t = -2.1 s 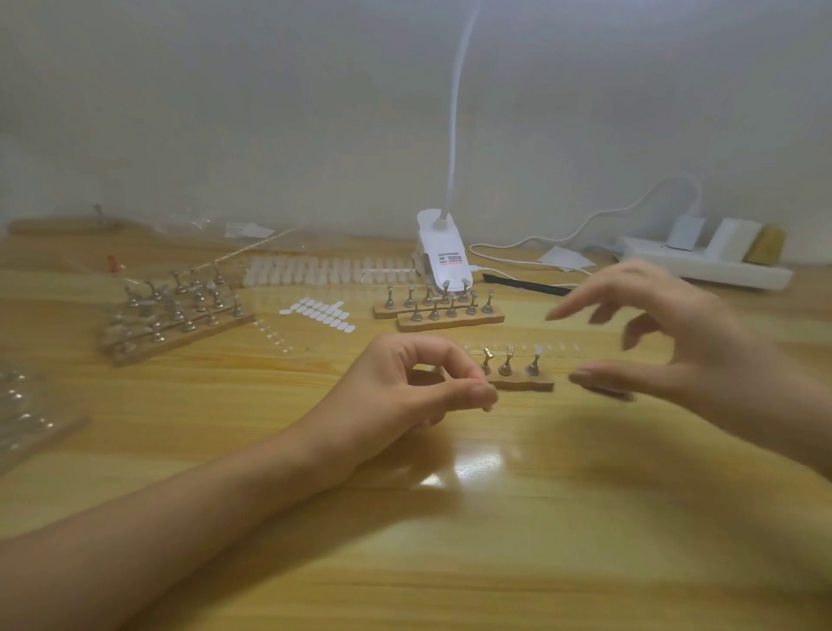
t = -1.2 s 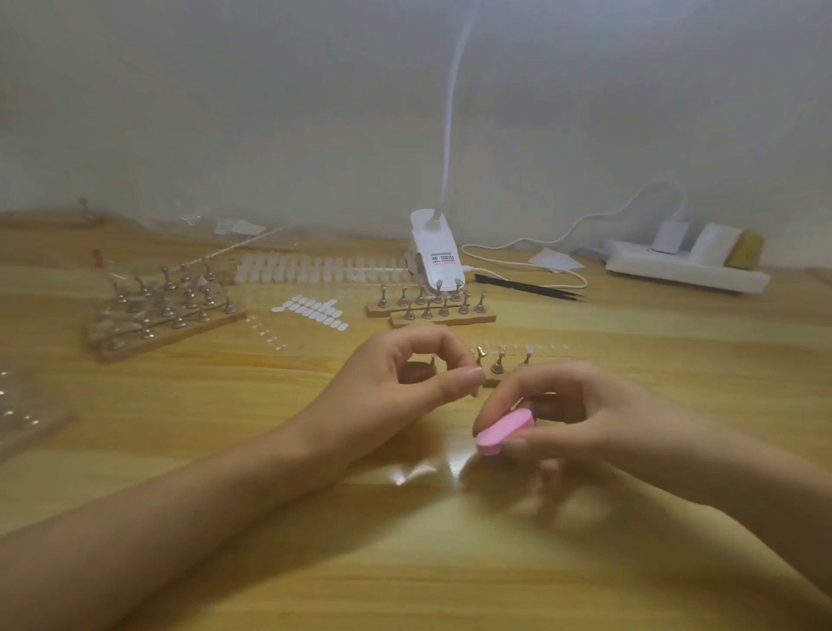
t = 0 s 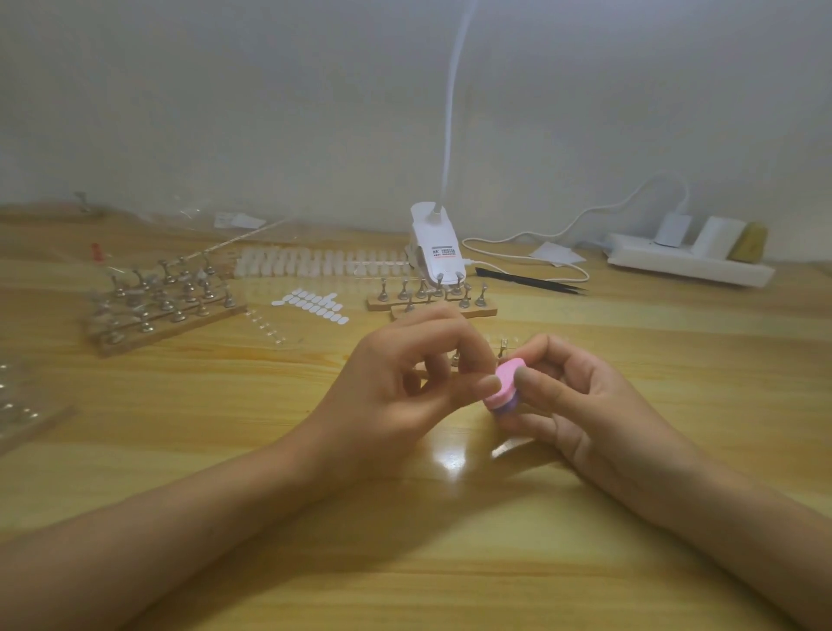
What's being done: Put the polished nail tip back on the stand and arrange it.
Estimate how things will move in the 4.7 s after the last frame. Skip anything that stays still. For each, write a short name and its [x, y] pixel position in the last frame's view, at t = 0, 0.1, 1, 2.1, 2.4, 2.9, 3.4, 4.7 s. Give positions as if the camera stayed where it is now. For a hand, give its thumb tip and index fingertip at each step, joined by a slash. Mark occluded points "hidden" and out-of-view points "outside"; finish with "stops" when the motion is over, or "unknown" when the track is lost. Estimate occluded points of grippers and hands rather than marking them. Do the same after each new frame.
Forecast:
pink and purple nail buffer: [504, 386] [493, 417] [504, 380] [496, 392] [487, 414] [500, 388] [494, 399] [493, 428]
clear nail tip: [499, 379] [495, 373] [491, 378] [496, 382] [493, 384] [492, 374] [489, 369] [476, 366]
left hand: [507, 378]/[484, 389] [501, 376]/[481, 386] [503, 373]/[482, 387] [511, 380]/[485, 393] [504, 378]/[482, 389] [504, 375]/[480, 385] [499, 369]/[480, 379] [484, 356]/[464, 373]
right hand: [513, 381]/[507, 373] [496, 401]/[498, 385] [495, 387]/[509, 375] [497, 387]/[505, 374] [494, 401]/[500, 382] [496, 389]/[502, 377] [492, 393]/[501, 376] [486, 440]/[509, 405]

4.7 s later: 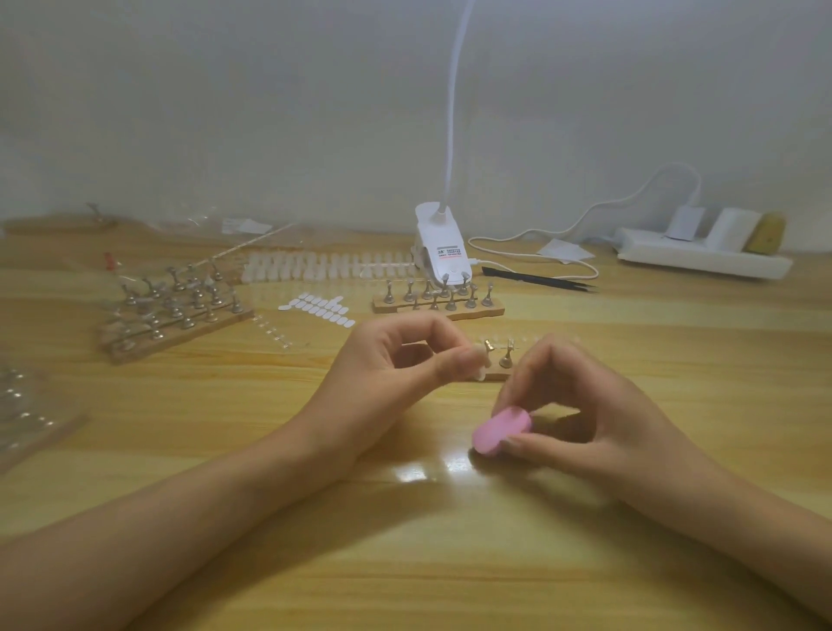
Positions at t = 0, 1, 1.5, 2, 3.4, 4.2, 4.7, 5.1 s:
clear nail tip: [482, 368] [468, 344] [462, 352] [463, 345] [461, 351] [461, 351] [461, 351] hidden
clear nail tip: hidden hidden hidden hidden hidden hidden [414, 303] [483, 359]
left hand: [489, 359]/[469, 376] [469, 363]/[462, 290] [469, 356]/[456, 296] [472, 355]/[454, 302] [418, 344]/[412, 329] [409, 347]/[408, 337] [417, 300]/[406, 304] [486, 358]/[474, 353]
right hand: [493, 443]/[517, 407] [461, 345]/[469, 333] [449, 354]/[455, 343] [457, 347]/[460, 331] [527, 356]/[512, 329] [531, 351]/[510, 324] [541, 318]/[527, 289] [504, 446]/[496, 420]

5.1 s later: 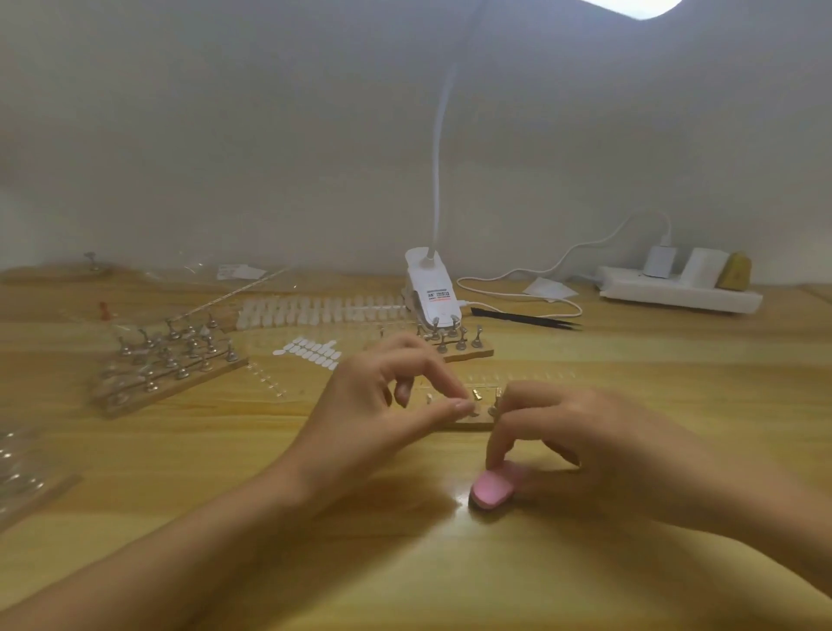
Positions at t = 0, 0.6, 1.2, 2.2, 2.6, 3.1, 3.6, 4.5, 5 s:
pink and purple nail buffer: [497, 485] [487, 458] [493, 437] [503, 414] [502, 410] [484, 448] [490, 435] [489, 435] [495, 428]
clear nail tip: [473, 407] [482, 428] [488, 425] [490, 423] [485, 418] [486, 416] [489, 416] stops
left hand: [476, 406]/[465, 401] [490, 430]/[477, 432] [497, 430]/[482, 435] [495, 426]/[483, 429] [493, 419]/[481, 422] [495, 420]/[479, 421] [503, 422]/[487, 423] stops
right hand: [497, 493]/[488, 465] [492, 449]/[480, 427] [494, 453]/[497, 422] [500, 435]/[498, 412] [496, 431]/[497, 410] [497, 440]/[494, 415] [505, 438]/[509, 415] [507, 439]/[507, 417] [508, 433]/[511, 411]

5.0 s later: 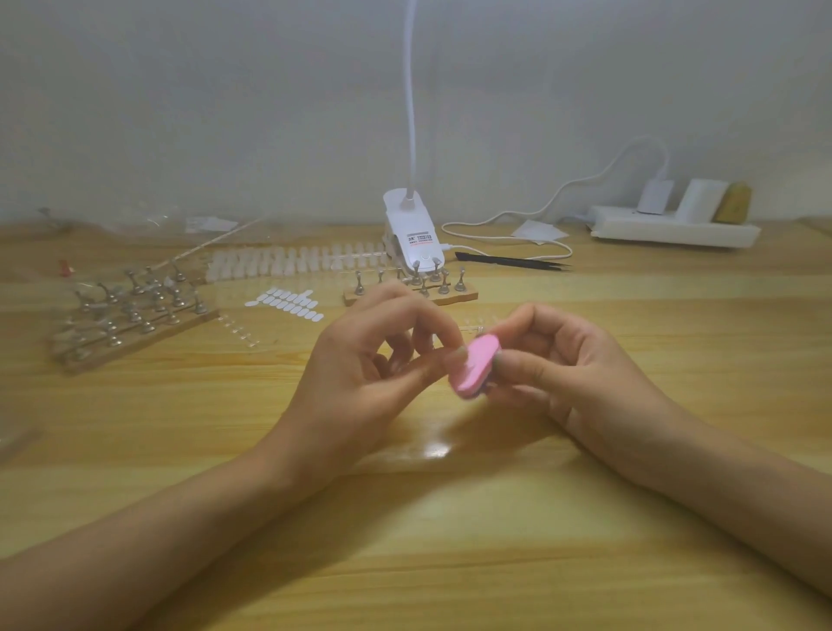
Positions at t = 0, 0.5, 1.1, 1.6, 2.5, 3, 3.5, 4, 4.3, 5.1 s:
pink and purple nail buffer: [474, 366] [477, 365] [478, 386] [488, 365] [481, 371] [480, 379] [490, 349] [487, 361] [475, 375] [538, 281]
clear nail tip: [465, 356] [466, 357] [469, 362] [481, 376] [469, 358] [470, 363] [471, 361] [470, 355] [467, 358] [483, 376]
left hand: [473, 358]/[463, 361] [473, 359]/[462, 361] [473, 360]/[465, 366] [488, 371]/[479, 381] [474, 361]/[464, 364] [484, 363]/[467, 368] [482, 359]/[467, 365] [477, 360]/[470, 364] [485, 363]/[466, 364] [492, 376]/[477, 382]
right hand: [485, 367]/[489, 345] [493, 362]/[493, 346] [487, 371]/[487, 357] [490, 352]/[489, 344] [489, 365]/[490, 350] [490, 361]/[498, 349] [496, 351]/[499, 338] [496, 357]/[504, 340] [489, 361]/[495, 346] [564, 281]/[562, 265]

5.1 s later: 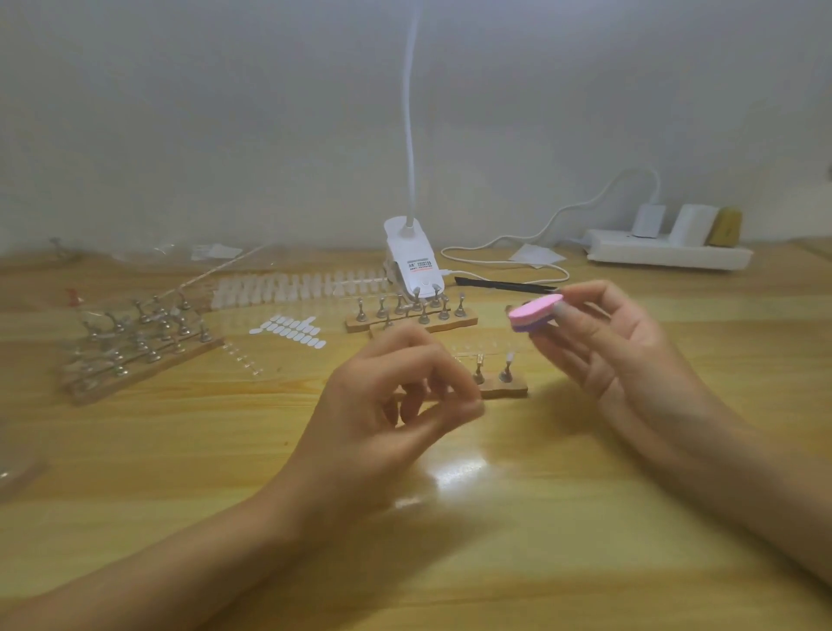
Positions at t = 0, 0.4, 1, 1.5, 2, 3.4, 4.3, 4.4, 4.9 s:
pink and purple nail buffer: [534, 312] [560, 374] [560, 374] [560, 374] [560, 374] [560, 374] [560, 374] hidden hidden
clear nail tip: [482, 406] [457, 372] [470, 336] [455, 361] [450, 365] [452, 373] stops
left hand: [491, 408]/[477, 414] [469, 376]/[461, 383] [481, 340]/[484, 346] [462, 381]/[452, 304] [466, 375]/[455, 315] [462, 378]/[458, 308] [431, 348]/[437, 330] [432, 354]/[427, 336] [423, 357]/[415, 329]
right hand: [559, 312]/[557, 295] [542, 388]/[516, 339] [473, 360]/[473, 331] [455, 373]/[456, 357] [446, 373]/[454, 361] [484, 375]/[473, 307] [521, 328]/[490, 281] [517, 343]/[480, 293] [521, 344]/[478, 302]

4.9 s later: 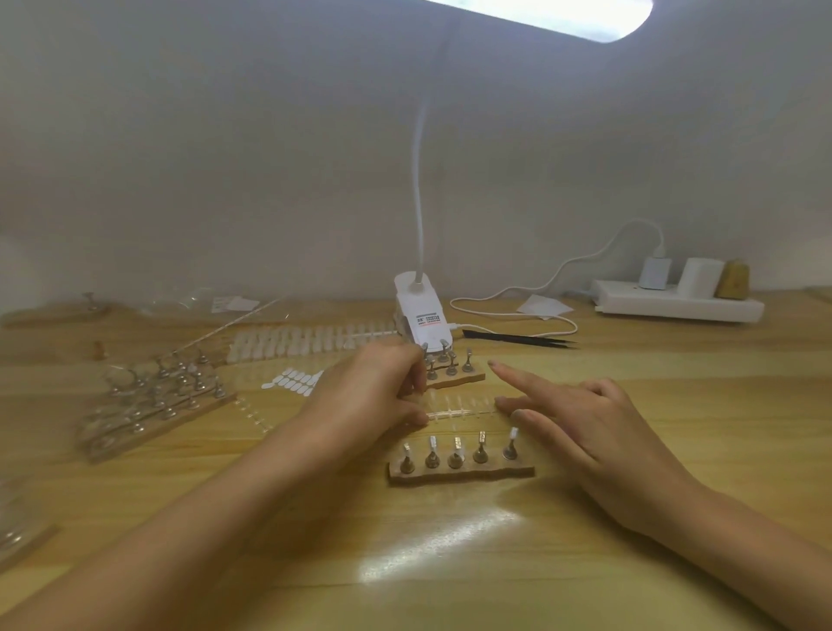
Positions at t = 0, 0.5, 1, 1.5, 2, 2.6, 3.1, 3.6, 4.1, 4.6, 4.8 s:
pink and purple nail buffer: hidden hidden [586, 450] [514, 513] [507, 489] [495, 486] [487, 510] [490, 497] [511, 453] [510, 460] [512, 461]
clear nail tip: hidden [406, 384] [497, 473] [490, 479] [493, 469] [482, 466] [485, 466] [482, 464] [488, 475] [489, 480] [480, 466]
left hand: [430, 414]/[422, 387] [407, 379]/[399, 385] [494, 468]/[483, 469] [497, 487]/[485, 485] [505, 476]/[481, 478] [492, 470]/[469, 474] [492, 465]/[473, 462] [488, 465]/[472, 464] [495, 476]/[478, 477] [494, 480]/[481, 479] [494, 472]/[474, 474]
right hand: [525, 410]/[484, 363] [519, 415]/[483, 367] [572, 477]/[572, 444] [504, 523]/[497, 504] [509, 469]/[531, 443] [511, 475]/[506, 451] [491, 490]/[494, 460] [499, 487]/[506, 447] [513, 468]/[520, 433] [520, 465]/[520, 432] [512, 466]/[520, 433]

